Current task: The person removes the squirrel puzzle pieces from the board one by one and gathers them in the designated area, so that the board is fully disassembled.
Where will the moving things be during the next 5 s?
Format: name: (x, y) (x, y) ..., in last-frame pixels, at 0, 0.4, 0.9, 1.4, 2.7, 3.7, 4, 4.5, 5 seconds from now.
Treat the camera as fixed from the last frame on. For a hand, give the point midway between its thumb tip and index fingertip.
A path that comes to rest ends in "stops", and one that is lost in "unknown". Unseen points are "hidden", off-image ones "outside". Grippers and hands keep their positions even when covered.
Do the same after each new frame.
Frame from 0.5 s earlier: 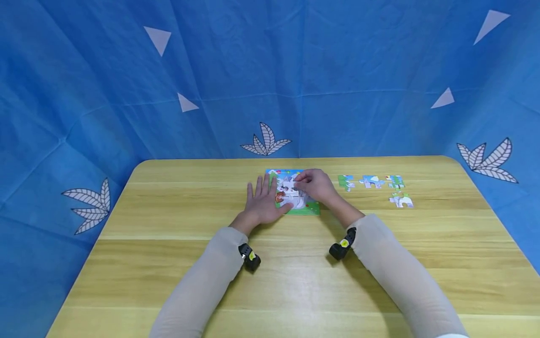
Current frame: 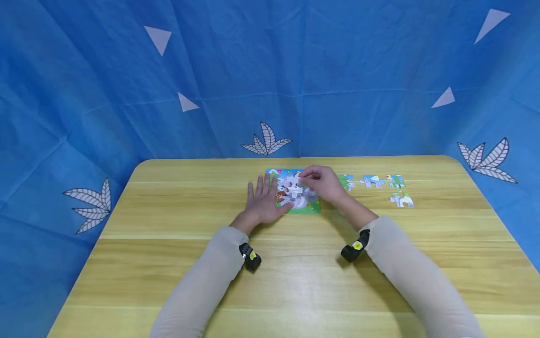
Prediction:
white squirrel face puzzle piece: (294, 186) (319, 189) (355, 191) (377, 199) stops
right hand: (301, 180) (325, 180) (360, 182) (381, 190) (377, 188) (297, 184) (289, 185) (288, 189) (288, 190)

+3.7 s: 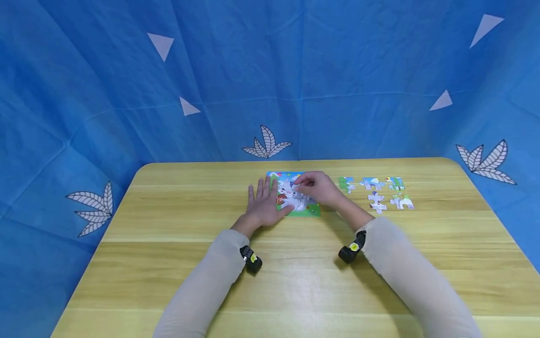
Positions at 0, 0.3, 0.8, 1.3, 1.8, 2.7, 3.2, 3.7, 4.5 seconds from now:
green tree and squirrel cheek puzzle piece: (281, 192) (281, 192) (281, 192) (281, 192) (277, 191) (287, 185) (316, 190) (343, 194) (351, 201)
right hand: (297, 187) (290, 187) (288, 192) (288, 192) (288, 192) (299, 184) (328, 189) (352, 192) (360, 199)

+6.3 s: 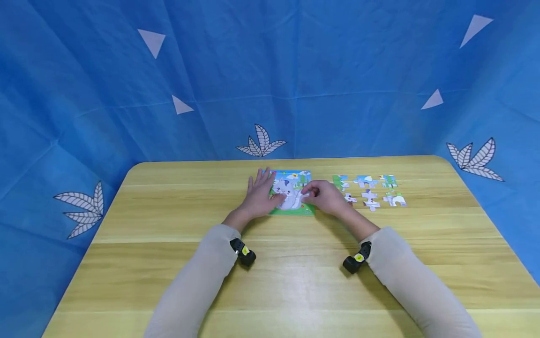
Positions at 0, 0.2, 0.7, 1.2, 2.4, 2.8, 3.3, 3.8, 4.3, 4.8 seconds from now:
squirrel tail and grass corner puzzle piece: (304, 205) (304, 205) (303, 204) (304, 203) (303, 199) (304, 200) (304, 200) (320, 202) (360, 209) (399, 217)
right hand: (303, 197) (304, 197) (303, 197) (302, 196) (310, 192) (310, 197) (310, 196) (326, 195) (365, 202) (404, 210)

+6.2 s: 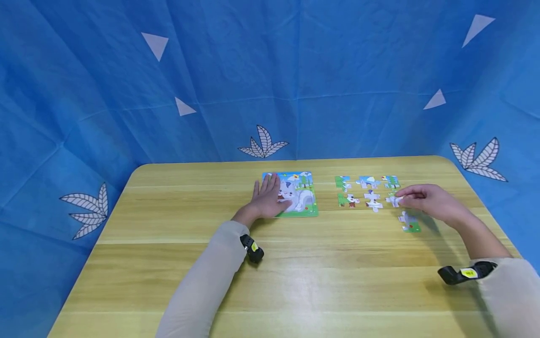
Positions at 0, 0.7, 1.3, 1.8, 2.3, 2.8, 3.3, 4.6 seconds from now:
white squirrel body puzzle piece: (292, 207) (292, 207) (292, 207) (292, 207) (288, 204) (288, 202) (289, 201) (347, 214)
left hand: (287, 187) (286, 184) (278, 187) (275, 191) stops
right hand: (396, 198) (316, 199) (297, 200) (296, 202) (295, 204) (298, 202) (299, 199) (355, 207)

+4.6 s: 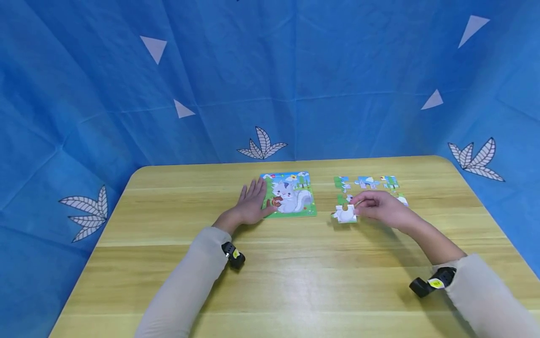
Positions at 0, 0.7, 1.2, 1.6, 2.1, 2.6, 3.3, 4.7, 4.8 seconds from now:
white squirrel body puzzle piece: (345, 214) (379, 223) (380, 227) stops
right hand: (353, 208) (384, 215) (388, 215) (370, 201) (315, 194) (286, 197) (281, 201) stops

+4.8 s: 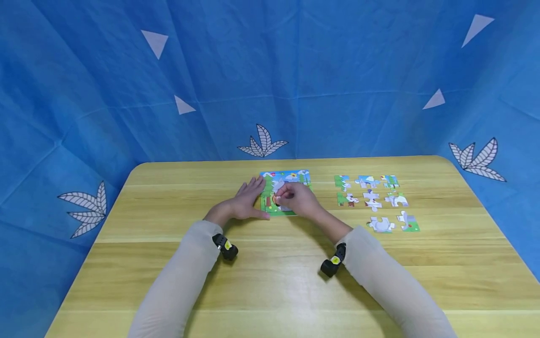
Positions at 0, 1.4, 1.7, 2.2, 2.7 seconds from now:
tree stump and acorn corner puzzle piece: (271, 203) (344, 218) (352, 222) stops
right hand: (279, 199) (347, 213) (355, 217) stops

